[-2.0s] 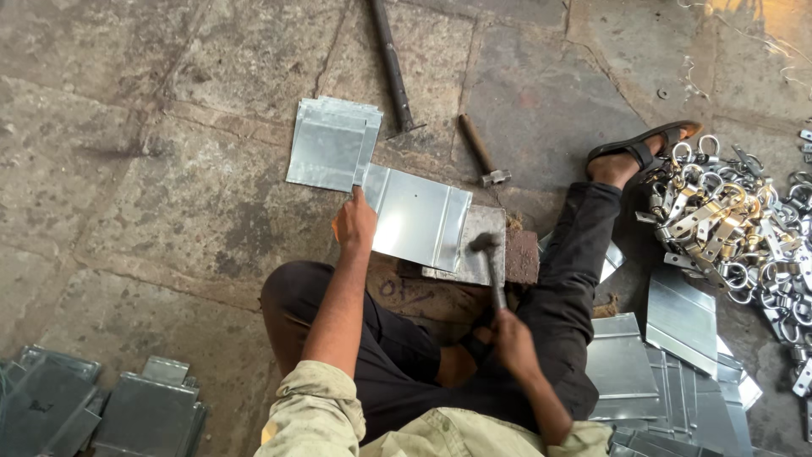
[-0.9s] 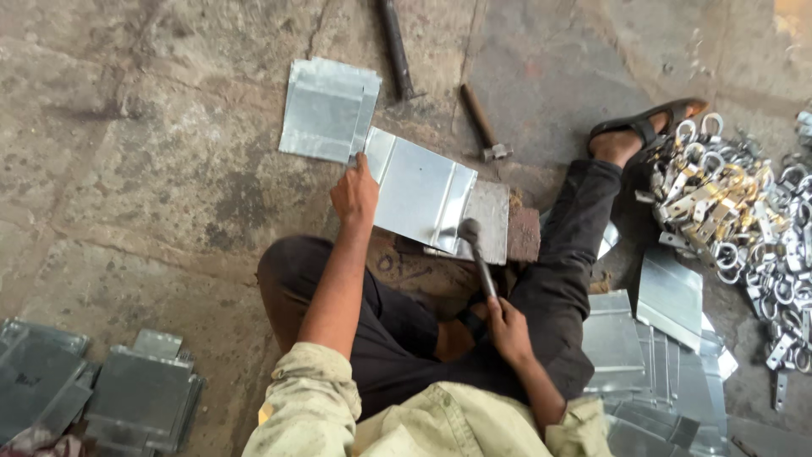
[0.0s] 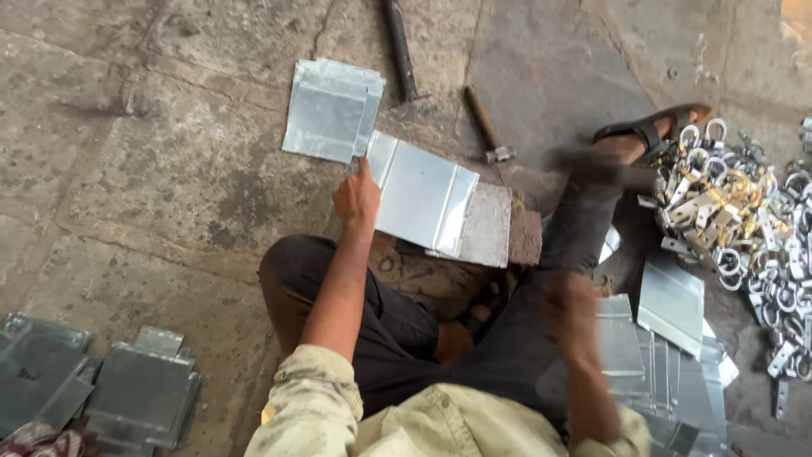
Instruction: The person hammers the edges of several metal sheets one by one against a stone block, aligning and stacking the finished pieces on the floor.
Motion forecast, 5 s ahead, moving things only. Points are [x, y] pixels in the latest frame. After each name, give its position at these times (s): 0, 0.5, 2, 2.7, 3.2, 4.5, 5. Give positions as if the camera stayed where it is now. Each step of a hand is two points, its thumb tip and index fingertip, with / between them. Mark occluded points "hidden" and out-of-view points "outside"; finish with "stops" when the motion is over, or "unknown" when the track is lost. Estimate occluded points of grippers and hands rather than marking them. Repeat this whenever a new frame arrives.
grooved galvanized metal sheet: [419, 192] [416, 204] [418, 220] [419, 217] [416, 218] stops
ball-peen hammer with dark handle: [591, 235] [509, 257] [635, 206] [647, 183] [561, 202] [603, 228] [719, 226]
left hand: [364, 182]/[361, 161] [365, 189]/[360, 168] [365, 204]/[362, 184] [366, 205]/[361, 185] [372, 204]/[356, 187] [408, 227]/[371, 191] [408, 231]/[370, 188]
right hand: [584, 285]/[560, 296] [514, 289]/[510, 298] [610, 258]/[584, 272] [618, 243]/[587, 250] [561, 238]/[545, 260] [564, 253]/[539, 260] [670, 267]/[625, 261]

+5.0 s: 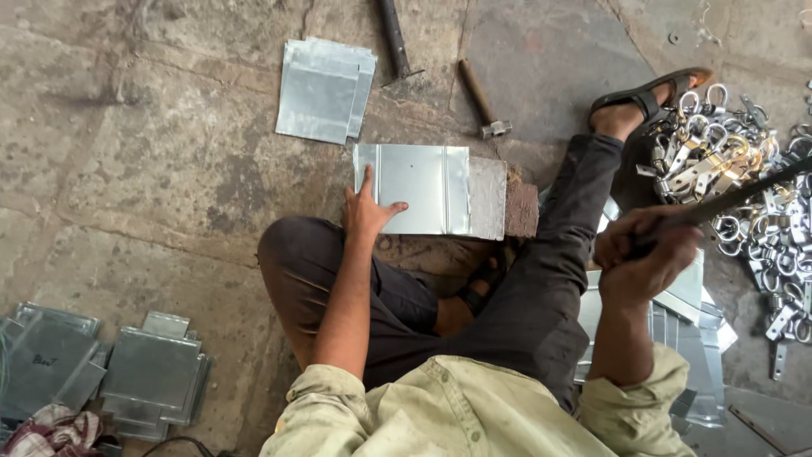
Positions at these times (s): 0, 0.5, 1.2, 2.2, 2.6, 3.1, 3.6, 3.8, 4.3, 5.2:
grooved galvanized metal sheet: [411, 190] [411, 188] [415, 184] [408, 181] [412, 192] [412, 171] [420, 192] [422, 184] [417, 181] [412, 174]
ball-peen hammer with dark handle: [730, 199] [585, 173] [661, 194] [511, 231] [600, 262] [565, 209] [610, 282] [676, 338] [570, 211] [514, 247]
left hand: [407, 210]/[366, 167] [407, 209]/[367, 167] [406, 202]/[350, 172] [396, 203]/[343, 165] [400, 208]/[353, 170] [396, 197]/[352, 160] [404, 210]/[361, 175] [405, 203]/[363, 167] [401, 200]/[361, 164] [397, 193]/[356, 159]
right hand: [676, 244]/[629, 237] [577, 231]/[557, 249] [617, 258]/[589, 261] [512, 256]/[509, 263] [559, 282]/[541, 279] [560, 268]/[538, 278] [596, 315]/[562, 295] [611, 335]/[581, 309] [557, 257]/[544, 268] [518, 273]/[513, 290]

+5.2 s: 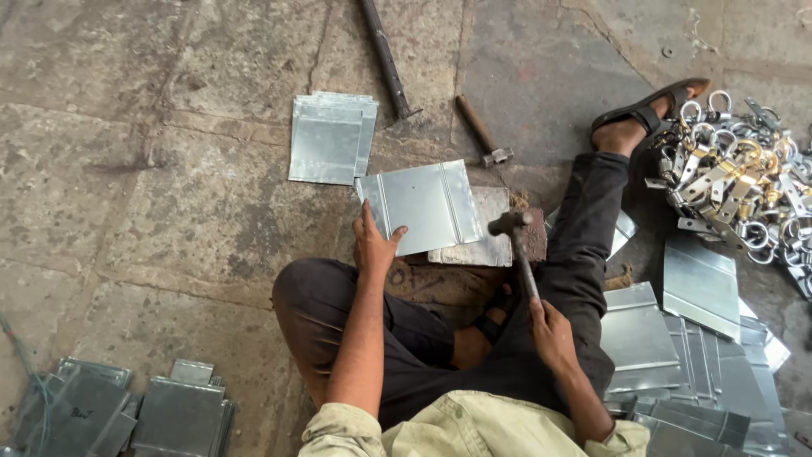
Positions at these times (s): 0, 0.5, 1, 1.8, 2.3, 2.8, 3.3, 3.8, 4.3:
grooved galvanized metal sheet: [417, 209] [417, 210] [420, 224] [445, 240] [447, 225] [421, 213] [414, 209] stops
ball-peen hammer with dark handle: [527, 273] [516, 256] [554, 281] [553, 279] [551, 275] [549, 273] [506, 276] [730, 385] [716, 266]
left hand: [405, 229]/[363, 200] [403, 231]/[361, 202] [371, 232]/[369, 235] [400, 224]/[392, 228] [390, 252]/[358, 248] [393, 213]/[358, 204] [391, 208]/[355, 198] [389, 207]/[349, 196] [387, 207]/[348, 196]
right hand: [533, 299]/[530, 317] [531, 281]/[529, 290] [558, 296]/[546, 315] [548, 296]/[545, 312] [539, 300]/[539, 313] [546, 296]/[539, 307] [516, 298]/[516, 317] [613, 295]/[595, 285] [674, 286]/[641, 273]

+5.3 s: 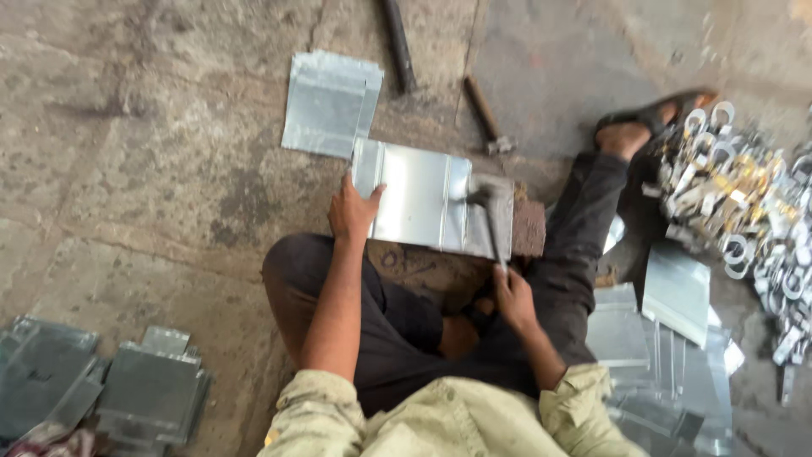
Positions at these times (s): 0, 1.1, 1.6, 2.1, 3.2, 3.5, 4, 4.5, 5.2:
ball-peen hammer with dark handle: [496, 241] [739, 288] [648, 176] [539, 198] [507, 245] [630, 187] [524, 219] [503, 255] [518, 257]
left hand: [387, 189]/[347, 171] [389, 198]/[354, 181] [390, 199]/[357, 187] [396, 204]/[353, 182] [401, 214]/[351, 173] [400, 213]/[351, 173] [398, 213]/[350, 172] stops
right hand: [517, 266]/[512, 270] [695, 284]/[670, 248] [617, 238]/[587, 246] [548, 236]/[537, 255] [521, 259]/[520, 266] [610, 260]/[581, 267] [541, 265]/[535, 278] [518, 279]/[515, 287] [522, 288]/[515, 304]

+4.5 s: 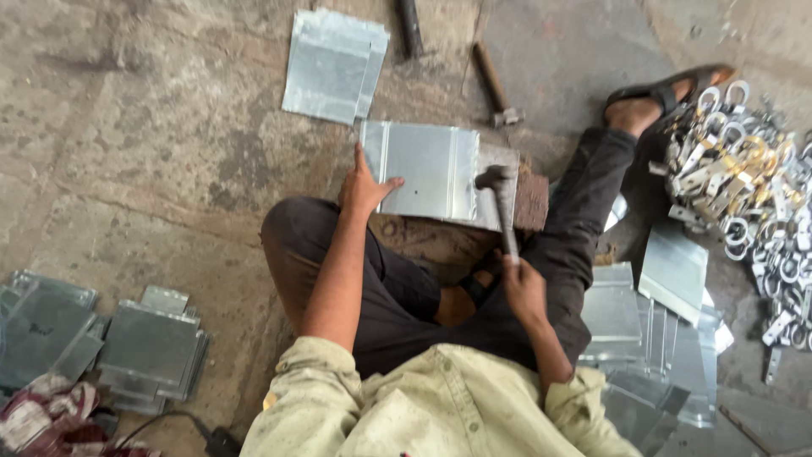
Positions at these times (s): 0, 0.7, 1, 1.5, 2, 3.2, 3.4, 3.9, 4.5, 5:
grooved galvanized metal sheet: [417, 170] [422, 166] [415, 168] [421, 170] [423, 180] [419, 164] [420, 161] [484, 192] [465, 181] [428, 183]
ball-peen hammer with dark handle: [507, 231] [522, 234] [700, 257] [539, 233] [686, 293] [530, 257] [535, 264] [541, 262] [541, 259] [545, 246]
left hand: [403, 184]/[354, 142] [403, 181]/[357, 137] [399, 183]/[346, 143] [402, 182]/[352, 144] [405, 194]/[357, 156] [373, 162]/[360, 162] [366, 161]/[364, 162] [431, 207]/[436, 201] [420, 209]/[406, 202] [402, 182]/[358, 162]
right hand: [522, 255]/[517, 264] [524, 264]/[517, 280] [617, 293]/[592, 280] [548, 274]/[534, 289] [656, 344]/[629, 306] [532, 267]/[518, 280] [540, 263]/[524, 277] [554, 259]/[531, 274] [545, 260]/[528, 274] [532, 264]/[524, 272]

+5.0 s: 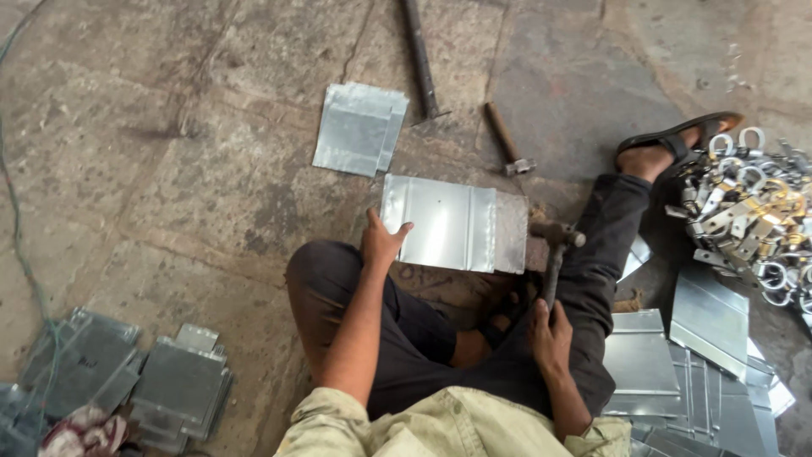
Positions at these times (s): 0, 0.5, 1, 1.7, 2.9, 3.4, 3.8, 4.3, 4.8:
grooved galvanized metal sheet: [436, 225] [438, 219] [436, 216] [432, 211] [425, 209] [424, 212] [424, 203] [439, 223] [459, 231]
ball-peen hammer with dark handle: [552, 282] [523, 273] [521, 228] [522, 229] [524, 252] [519, 256] [518, 257] [549, 278] [551, 278]
left hand: [412, 225]/[372, 207] [414, 222]/[376, 202] [412, 217]/[376, 201] [407, 215]/[373, 201] [398, 210]/[366, 199] [396, 211]/[366, 200] [393, 211]/[363, 204] [411, 266]/[401, 260] [432, 230]/[406, 221]
right hand: [540, 299]/[533, 308] [520, 296]/[531, 273] [530, 250]/[538, 225] [521, 251]/[530, 228] [516, 271]/[524, 249] [521, 283]/[530, 261] [519, 290]/[524, 268] [551, 295]/[553, 278] [546, 295]/[552, 280]

